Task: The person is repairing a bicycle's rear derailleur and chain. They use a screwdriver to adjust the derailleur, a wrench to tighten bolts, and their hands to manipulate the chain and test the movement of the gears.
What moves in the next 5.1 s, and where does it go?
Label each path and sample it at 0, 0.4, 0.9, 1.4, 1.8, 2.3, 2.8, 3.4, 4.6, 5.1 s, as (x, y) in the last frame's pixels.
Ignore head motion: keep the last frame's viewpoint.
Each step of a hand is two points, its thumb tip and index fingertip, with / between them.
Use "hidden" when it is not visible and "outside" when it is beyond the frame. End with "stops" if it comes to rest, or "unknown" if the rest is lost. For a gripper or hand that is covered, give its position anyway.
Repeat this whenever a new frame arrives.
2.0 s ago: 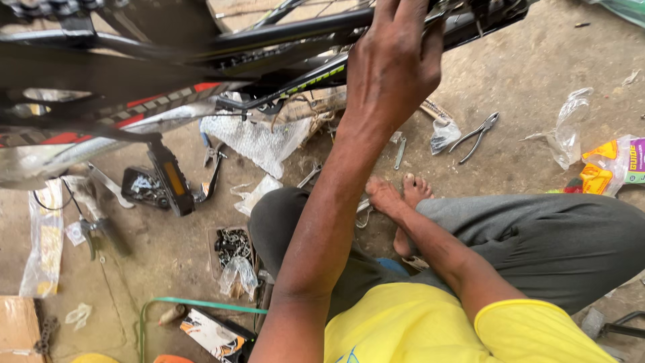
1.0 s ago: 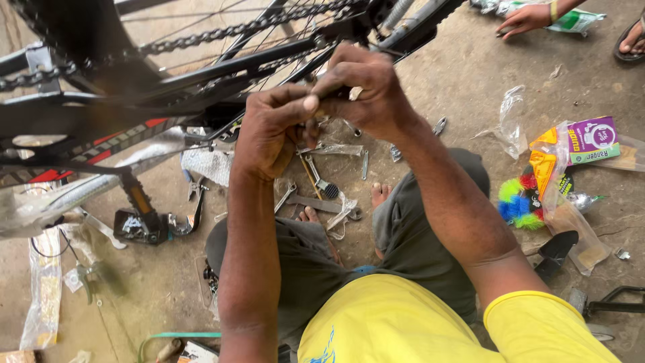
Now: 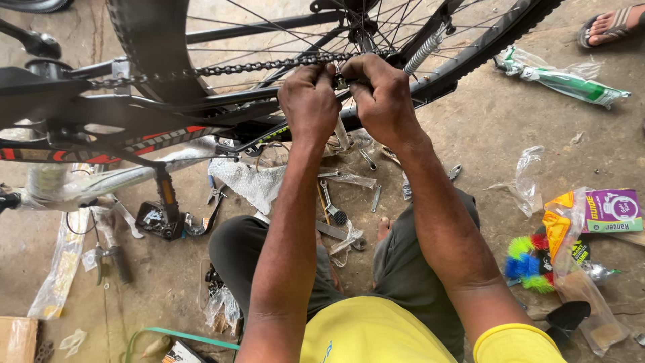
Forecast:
left hand: (327, 67)/(333, 74) (335, 62)/(341, 68) (331, 76)/(336, 63) (333, 90)/(335, 69) (334, 84)/(335, 66) (329, 88)/(328, 67) (333, 90)/(328, 70) (332, 92)/(329, 72) (332, 90)/(329, 73) (331, 96)/(330, 76)
right hand: (352, 83)/(346, 71) (356, 76)/(353, 68) (357, 73)/(350, 66) (357, 73)/(348, 65) (346, 74)/(345, 62) (352, 76)/(342, 56) (349, 69)/(345, 54) (348, 69)/(344, 54) (339, 76)/(332, 75) (352, 81)/(343, 76)

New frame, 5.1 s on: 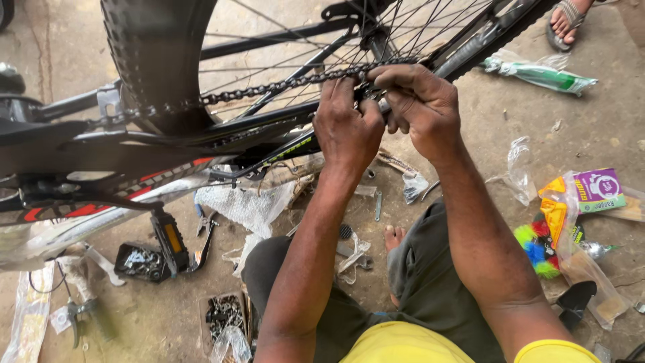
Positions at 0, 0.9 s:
right hand: (392, 88)/(384, 83) (386, 86)/(376, 70)

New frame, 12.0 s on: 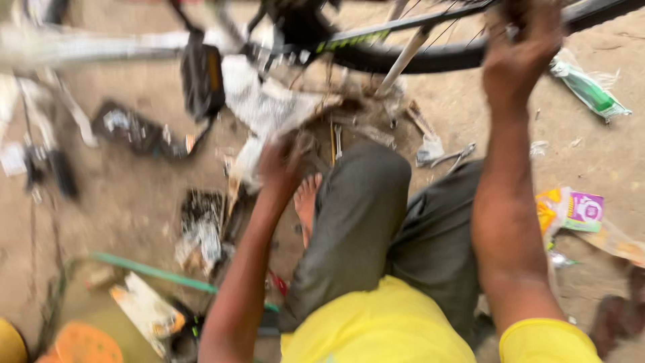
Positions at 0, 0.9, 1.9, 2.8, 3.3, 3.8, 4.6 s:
red-handled screwdriver: hidden (314, 167) (496, 130) (496, 107) (479, 127) (480, 121) (467, 131)
small metal screw: hidden hidden hidden outside (493, 13) (492, 11) (480, 14)
left hand: (307, 153)/(303, 144) (291, 128)/(281, 124) (489, 6)/outside (488, 13)/outside (490, 21)/outside (491, 21)/outside (478, 20)/(487, 1)
right hand: (487, 10)/(497, 2) (374, 172)/(383, 109) (487, 163)/(515, 143) (475, 145)/(516, 127) (481, 156)/(497, 146) (474, 159)/(495, 148) (485, 160)/(478, 154)

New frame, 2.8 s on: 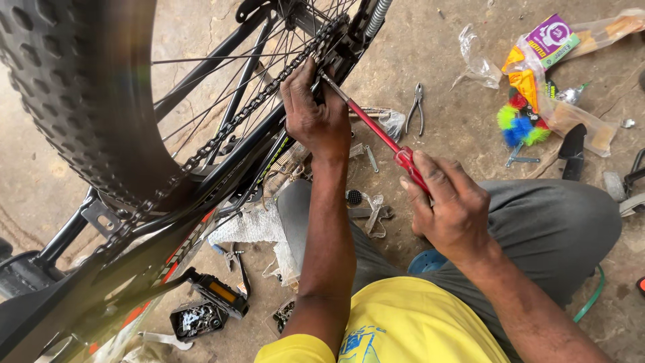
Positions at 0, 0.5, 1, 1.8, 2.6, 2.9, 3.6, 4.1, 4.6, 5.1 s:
small metal screw: (316, 73) (325, 77) (323, 81) (318, 81) (321, 81) (317, 85) (319, 69) (321, 74) (323, 71) (329, 82)
left hand: (322, 75)/(311, 61) (329, 78)/(315, 66) (329, 80)/(313, 73) (322, 86)/(313, 77) (318, 86)/(312, 75) (317, 82)/(307, 74) (319, 85)/(311, 73) (320, 73)/(312, 64) (323, 83)/(313, 69) (322, 86)/(311, 73)
right hand: (408, 180)/(418, 152) (422, 169)/(426, 143) (419, 179)/(425, 155) (427, 167)/(421, 156) (412, 179)/(419, 158) (412, 175)/(415, 158) (414, 182)/(422, 155) (413, 168)/(415, 152) (426, 160)/(426, 143) (432, 164)/(434, 145)

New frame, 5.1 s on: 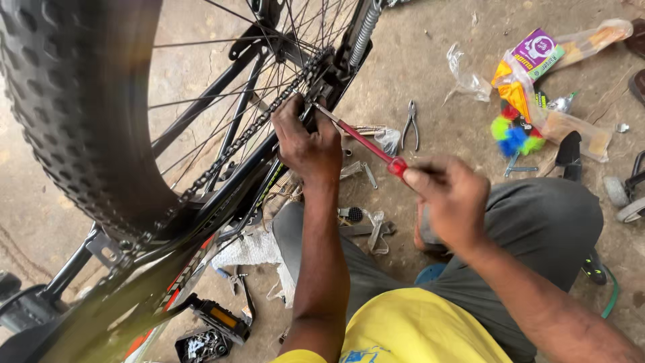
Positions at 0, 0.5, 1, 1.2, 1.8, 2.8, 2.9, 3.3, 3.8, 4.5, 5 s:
red-handled screwdriver: (387, 158) (379, 158) (382, 156) (380, 154) (386, 163) (386, 153) (386, 157) (373, 164) (368, 154) (343, 148) (354, 151)
small metal screw: (312, 104) (304, 101) (309, 94) (308, 94) (309, 101) (308, 90) (308, 93) (298, 97) hidden hidden hidden
left hand: (308, 107)/(297, 96) (302, 102)/(295, 97) (311, 98)/(297, 92) (310, 99)/(296, 93) (314, 100)/(299, 98) (309, 94)/(299, 89) (310, 94)/(299, 90) (296, 101)/(289, 94) (304, 98)/(286, 90) (323, 51)/(307, 55) (287, 87)/(282, 93)
right hand: (416, 174)/(416, 156) (395, 193)/(401, 162) (404, 179)/(402, 162) (404, 183)/(406, 159) (415, 178)/(401, 163) (412, 168)/(395, 155) (411, 168)/(394, 156) (400, 177)/(380, 162) (386, 178)/(386, 152) (367, 186)/(355, 151) (373, 180)/(370, 150)

